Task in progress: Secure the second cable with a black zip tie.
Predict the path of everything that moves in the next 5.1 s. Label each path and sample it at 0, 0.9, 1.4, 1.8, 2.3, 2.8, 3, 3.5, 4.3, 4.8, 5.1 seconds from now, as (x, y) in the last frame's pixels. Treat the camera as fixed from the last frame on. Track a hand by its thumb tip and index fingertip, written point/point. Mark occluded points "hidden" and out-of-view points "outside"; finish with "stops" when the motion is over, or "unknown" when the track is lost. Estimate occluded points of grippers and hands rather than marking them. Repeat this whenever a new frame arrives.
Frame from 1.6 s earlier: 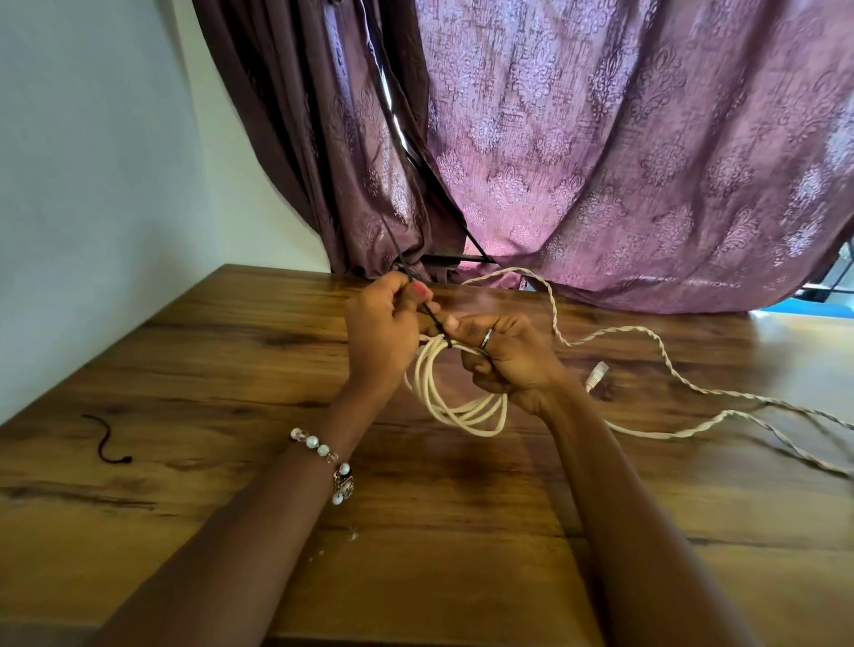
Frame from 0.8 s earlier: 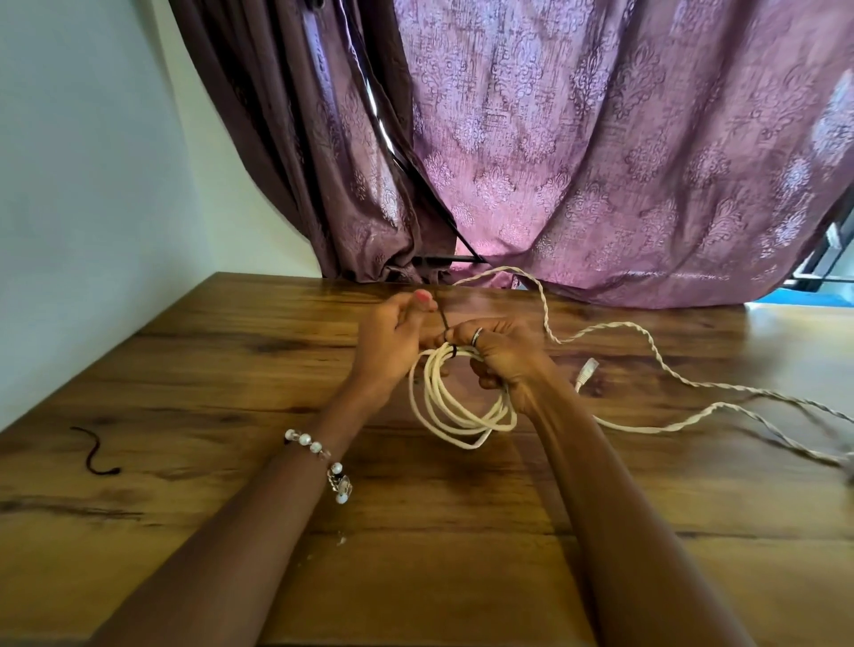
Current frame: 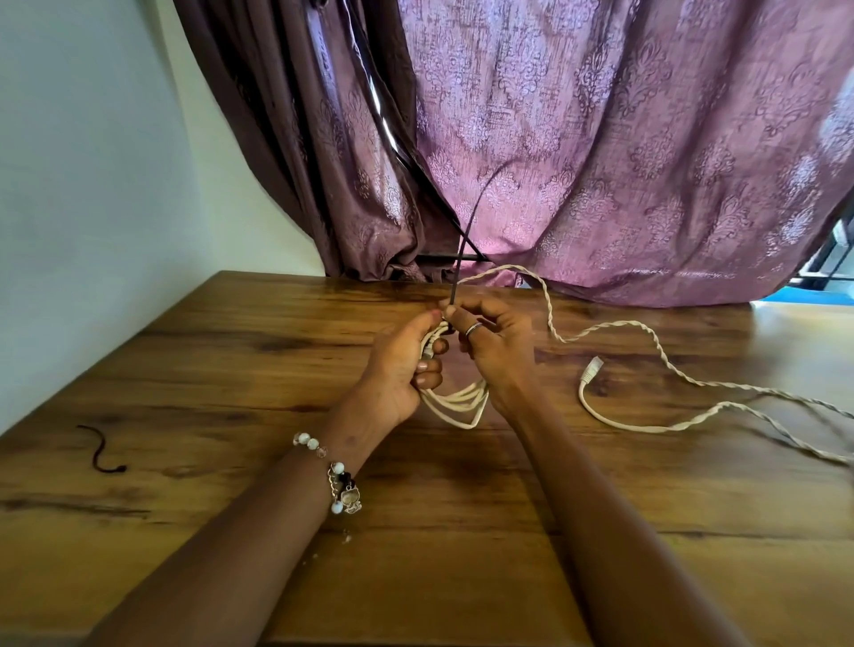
coiled white cable: (452, 379) (475, 408) (420, 386) (420, 379) (439, 376) (449, 381) (446, 380) (423, 375) (416, 378) (434, 370) (447, 377)
black zip tie: (452, 304) (513, 319) (434, 349) (424, 347) (456, 333) (467, 336) (463, 334) (446, 327) (428, 336) (450, 325) (463, 330)
left hand: (439, 312)/(448, 320) (492, 338)/(491, 349) (419, 324)/(416, 322) (433, 335)/(422, 319) (454, 340)/(456, 320) (462, 332)/(464, 318) (461, 334)/(458, 315) (445, 333)/(436, 319) (433, 332)/(422, 322) (445, 332)/(445, 308) (457, 326)/(460, 313)
right hand: (454, 313)/(447, 304) (510, 304)/(511, 296) (440, 361)/(423, 348) (428, 373)/(411, 362) (467, 361)/(446, 347) (460, 373)/(444, 358) (478, 366)/(460, 342) (458, 329)/(462, 307) (433, 325)/(445, 341) (465, 362)/(445, 343) (456, 369)/(442, 353)

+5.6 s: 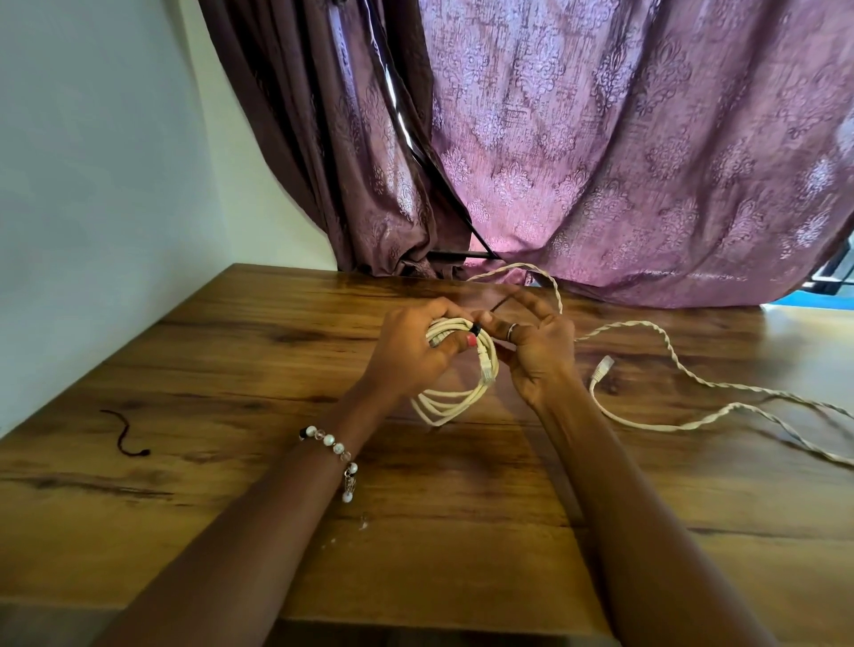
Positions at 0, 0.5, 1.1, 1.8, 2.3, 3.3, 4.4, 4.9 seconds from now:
coiled white cable: (456, 372) (453, 369) (449, 364) (446, 356) (465, 358) (455, 371) stops
black zip tie: (478, 327) (485, 322) (451, 315) (452, 310) (469, 311) (470, 321) stops
left hand: (473, 334)/(471, 318) (478, 322)/(474, 316) (442, 308)/(448, 308) (453, 316)/(448, 300) (468, 312)/(464, 295) (469, 328)/(468, 310) stops
right hand: (480, 324)/(500, 294) (490, 314)/(486, 300) (456, 330)/(449, 314) (490, 327)/(476, 323) (477, 345)/(467, 325) (483, 329)/(484, 308) (509, 323)/(483, 308) (510, 325)/(485, 311)

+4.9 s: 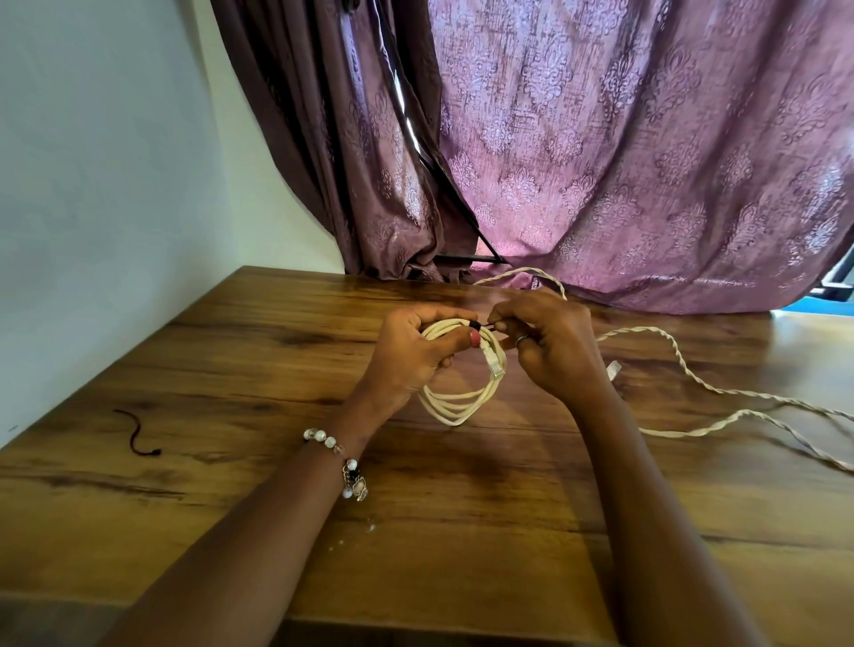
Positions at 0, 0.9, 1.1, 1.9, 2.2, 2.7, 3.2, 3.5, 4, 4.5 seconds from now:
right hand: (518, 329)/(493, 316) (499, 330)/(492, 328) (493, 324)/(490, 325) (501, 323)/(494, 324) (498, 325)/(491, 322) (506, 319)/(495, 320) (491, 324)/(490, 318) (499, 332)/(493, 319) (492, 323)/(490, 319) (483, 323)/(485, 320)

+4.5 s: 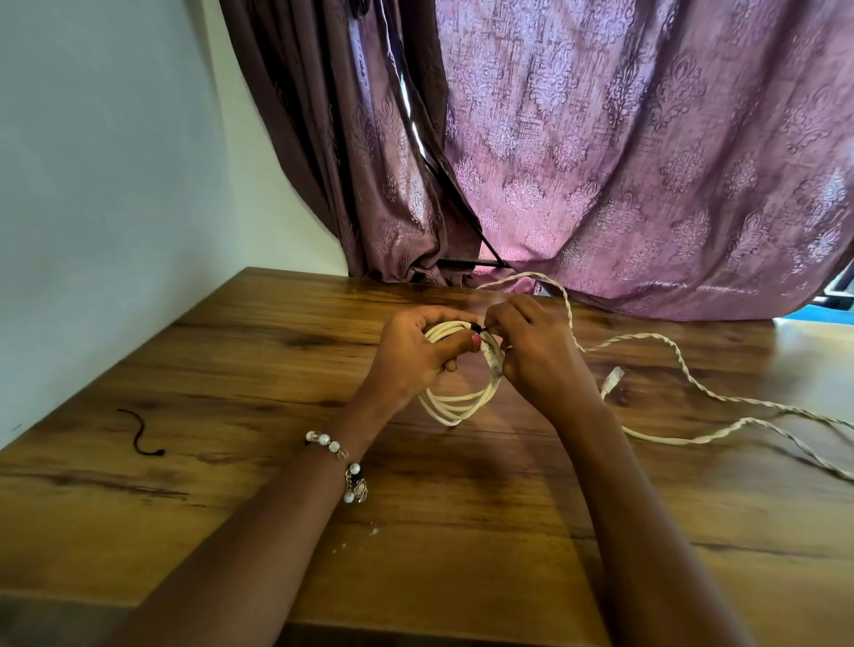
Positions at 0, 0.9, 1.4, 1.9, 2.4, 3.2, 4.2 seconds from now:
right hand: (487, 327)/(490, 324) (500, 343)/(491, 329) (497, 341)/(488, 335) (492, 336)/(488, 335) (502, 333)/(497, 337) (503, 326)/(488, 327) (505, 333)/(486, 327)

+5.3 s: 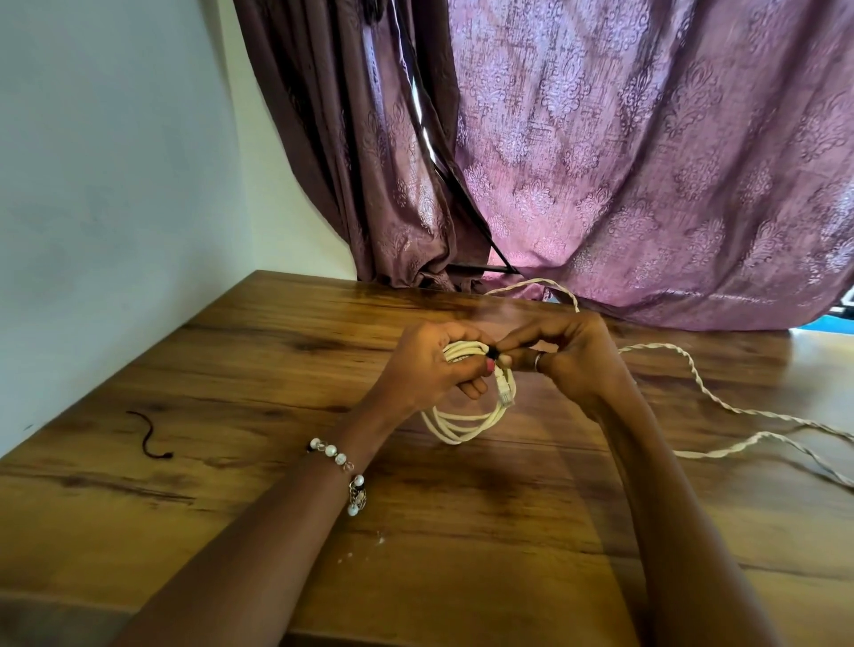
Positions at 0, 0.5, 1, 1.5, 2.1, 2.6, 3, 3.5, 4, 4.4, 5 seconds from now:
black zip tie: (494, 352) (495, 349) (488, 347) (481, 342) (485, 343) (484, 343) (482, 333) (498, 343) (489, 338) (485, 338) (492, 349)
left hand: (490, 363)/(493, 346) (491, 361)/(493, 341) (486, 358)/(489, 338) (479, 353)/(482, 333) (482, 355)/(484, 333) (487, 357)/(492, 329) (486, 344)/(485, 327) (502, 356)/(495, 344) (491, 349)/(488, 334) (491, 350)/(490, 331) (494, 362)/(493, 338)
right hand: (500, 362)/(499, 343) (509, 356)/(502, 343) (501, 349)/(503, 333) (494, 336)/(490, 325) (501, 348)/(500, 337) (498, 345)/(498, 341) (496, 331)/(491, 337) (494, 327)/(489, 325) (507, 342)/(510, 313) (502, 337)/(507, 308) (504, 356)/(505, 327)

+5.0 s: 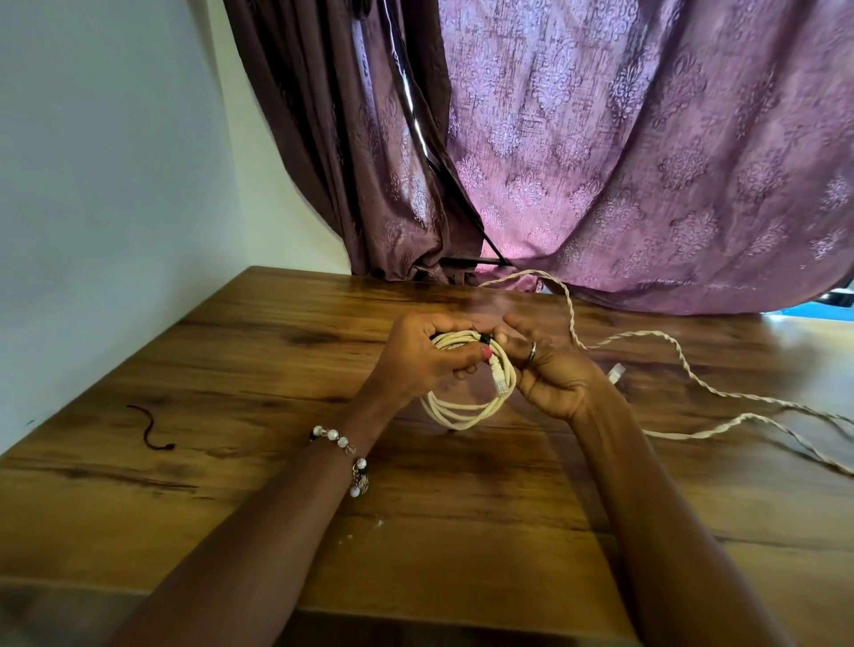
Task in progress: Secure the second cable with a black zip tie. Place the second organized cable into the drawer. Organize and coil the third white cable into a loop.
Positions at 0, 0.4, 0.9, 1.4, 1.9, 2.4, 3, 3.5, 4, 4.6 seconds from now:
coiled white cable: (468, 380) (475, 360) (724, 454) outside outside stops
black zip tie: (486, 339) (476, 313) (703, 399) outside outside stops
twisted white cable: (718, 394) (718, 394) (718, 394) (718, 394) (743, 404) (642, 329) (498, 302) (438, 374) (489, 337) (496, 344)
left hand: (486, 350)/(485, 327) (475, 317)/(470, 301) (710, 421)/(716, 423) (764, 469)/(780, 476) (700, 461)/(676, 426) (639, 345)/(624, 348) (405, 221)/(455, 220) (400, 258)/(423, 273) (477, 328)/(478, 356) (457, 309)/(453, 327)
right hand: (496, 344)/(497, 317) (512, 330)/(499, 333) (799, 472)/(789, 465) outside outside/(847, 463) (692, 415)/(721, 327) (509, 306)/(507, 304) (463, 385)/(448, 378) (542, 324)/(529, 308) (535, 328)/(551, 297)

